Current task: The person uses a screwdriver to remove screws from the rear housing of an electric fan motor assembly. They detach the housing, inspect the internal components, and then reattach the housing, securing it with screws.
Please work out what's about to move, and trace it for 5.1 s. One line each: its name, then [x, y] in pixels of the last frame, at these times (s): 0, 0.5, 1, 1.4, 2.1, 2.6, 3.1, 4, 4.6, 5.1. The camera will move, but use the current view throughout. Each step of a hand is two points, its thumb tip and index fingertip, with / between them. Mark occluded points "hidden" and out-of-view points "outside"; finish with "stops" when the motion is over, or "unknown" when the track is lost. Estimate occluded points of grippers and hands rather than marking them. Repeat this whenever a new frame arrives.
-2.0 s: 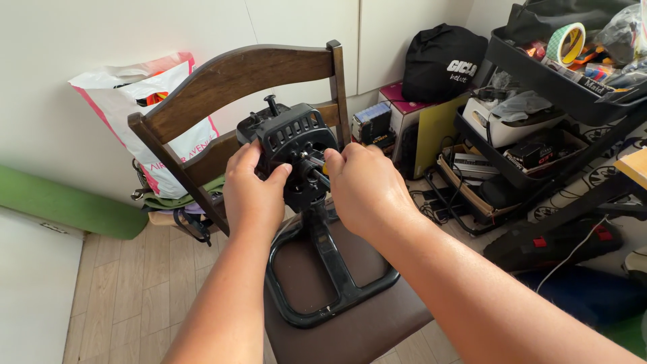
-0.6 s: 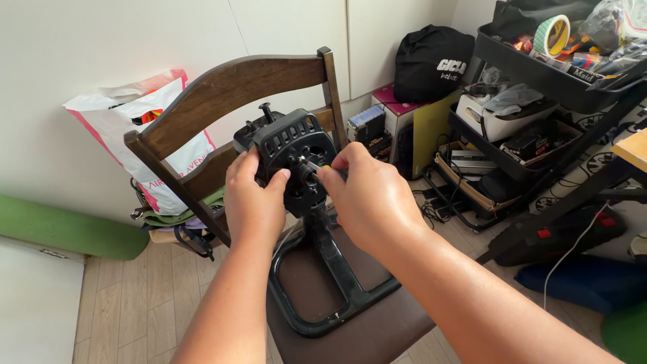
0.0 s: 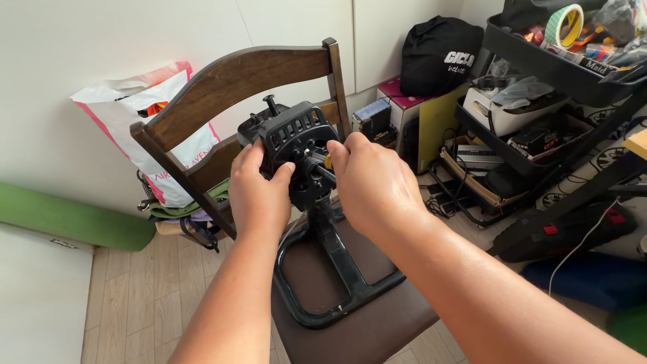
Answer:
left hand: [288, 165]/[263, 138] [288, 167]/[264, 140] [290, 152]/[270, 136] [292, 154]/[268, 136] [293, 155]/[270, 138] stops
right hand: [332, 148]/[349, 162] [327, 154]/[340, 155] [331, 170]/[342, 159] [328, 172]/[345, 154] [340, 149]/[355, 174] [336, 143]/[357, 163] [335, 147]/[347, 163] [330, 148]/[346, 152] [338, 147]/[352, 161] [339, 146]/[353, 156]

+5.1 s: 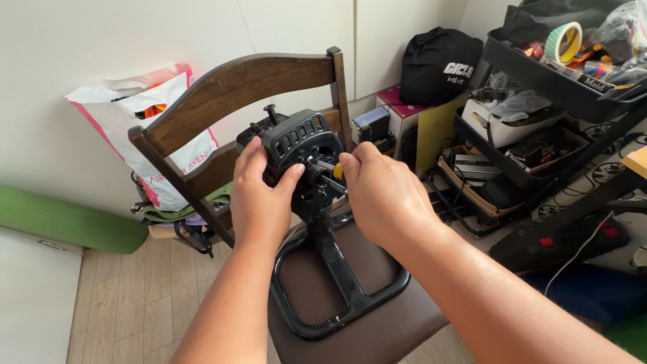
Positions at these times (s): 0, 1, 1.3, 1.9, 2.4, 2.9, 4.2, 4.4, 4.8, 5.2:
left hand: [298, 168]/[273, 144] [298, 169]/[276, 147] [299, 169]/[275, 146] [298, 170]/[271, 144] [306, 164]/[269, 144] [311, 140]/[275, 128] [305, 141]/[278, 127] stops
right hand: [343, 157]/[357, 167] [342, 168]/[359, 183] [343, 190]/[352, 162] [335, 192]/[346, 165] [330, 195]/[354, 164] [339, 182]/[343, 154] [340, 158]/[355, 180] [330, 184]/[349, 154] [333, 163]/[350, 172] [334, 188]/[346, 168]

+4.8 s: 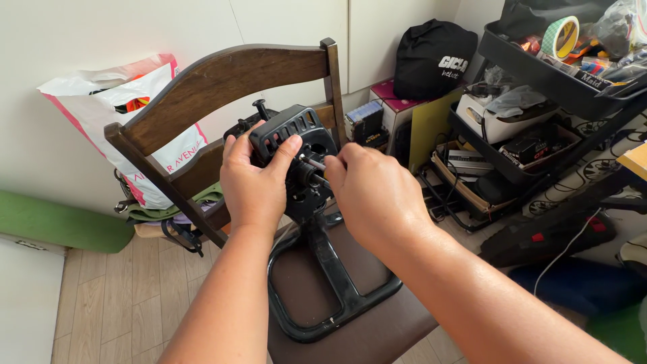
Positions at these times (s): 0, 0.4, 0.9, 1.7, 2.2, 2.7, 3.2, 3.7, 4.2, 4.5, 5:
yellow and black stubby screwdriver: [323, 168] [335, 175] [324, 171] [352, 153] [475, 153] outside outside outside outside [625, 195] [384, 256]
black fan motor assembly on stand: [289, 154] [291, 156] [292, 159] [294, 159] [276, 151] stops
small silver screw: hidden hidden hidden hidden hidden hidden outside outside [607, 165] [576, 152] [332, 218]
left hand: [298, 138]/[271, 127] [299, 139]/[270, 127] [297, 144]/[269, 132] [281, 163]/[259, 150] [355, 109]/[331, 72] outside outside outside outside [566, 151]/[561, 150] [323, 215]/[329, 207]
right hand: [330, 163]/[346, 172] [331, 189]/[344, 168] [322, 166]/[334, 182] [356, 153]/[358, 176] [493, 126]/[454, 149] outside outside outside outside [625, 209]/[598, 198] [381, 276]/[378, 243]

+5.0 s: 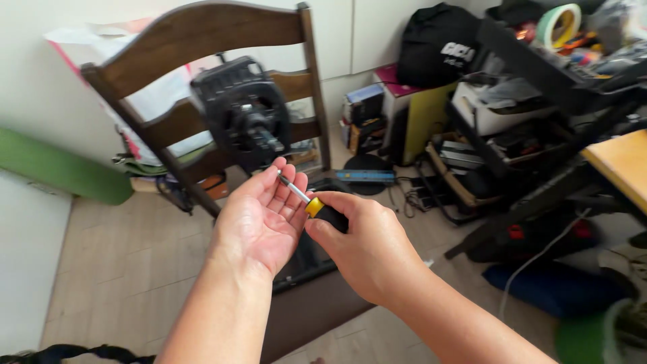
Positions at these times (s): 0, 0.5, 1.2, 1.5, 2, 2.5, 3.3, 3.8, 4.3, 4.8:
yellow and black stubby screwdriver: [318, 209] [263, 197] [258, 165] [256, 163] [256, 160] [256, 155] [247, 164] stops
small silver screw: [279, 173] [242, 160] [243, 136] [241, 134] [240, 136] [243, 134] [225, 136] [227, 138] stops
left hand: [271, 169]/[280, 163] [235, 158]/[250, 153] [239, 142]/[248, 147] [238, 137]/[246, 145] [240, 141]/[249, 146] [242, 138]/[250, 144] [220, 124]/[195, 93] [223, 128]/[196, 98] [221, 132]/[196, 102] [223, 133]/[198, 103]
right hand: [308, 224]/[319, 199] [244, 203]/[264, 189] [241, 175]/[262, 165] [239, 173]/[256, 165] [241, 169]/[253, 175] [240, 162]/[249, 173] [254, 153]/[244, 165] [255, 163]/[252, 165] [271, 150]/[255, 174] [262, 151]/[251, 171]

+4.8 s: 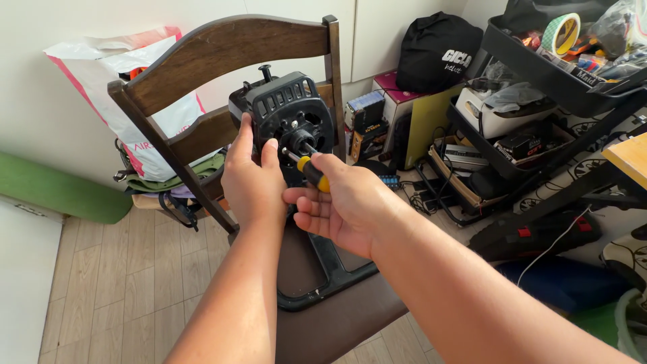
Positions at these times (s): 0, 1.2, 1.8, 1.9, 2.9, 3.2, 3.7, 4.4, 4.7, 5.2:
right hand: [321, 159]/[308, 179] [324, 157]/[302, 191] [323, 156]/[311, 188] [298, 168]/[304, 182] [302, 173]/[310, 186] [321, 160]/[304, 191] [321, 159]/[318, 192] [304, 166]/[312, 186] [308, 159]/[305, 194] [318, 160]/[313, 189]

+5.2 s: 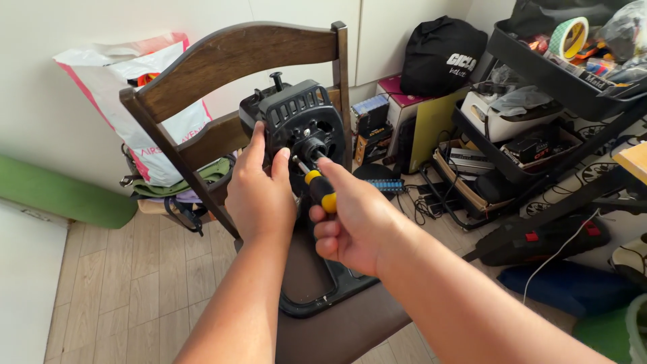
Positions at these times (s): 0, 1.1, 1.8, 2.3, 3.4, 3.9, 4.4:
yellow and black stubby screwdriver: [318, 187] [312, 185] [317, 184] [573, 90] outside outside [553, 184]
black fan motor assembly on stand: [300, 128] [295, 130] [300, 129] [345, 134] stops
small silver screw: hidden hidden hidden hidden outside outside [491, 147]
left hand: [284, 153]/[260, 124] [280, 153]/[254, 125] [284, 153]/[257, 124] [431, 54]/[433, 11] outside outside [492, 139]/[490, 142]
right hand: [327, 167]/[321, 196] [309, 177]/[311, 201] [314, 170]/[309, 195] [585, 66]/[547, 93] outside outside [554, 199]/[549, 179]

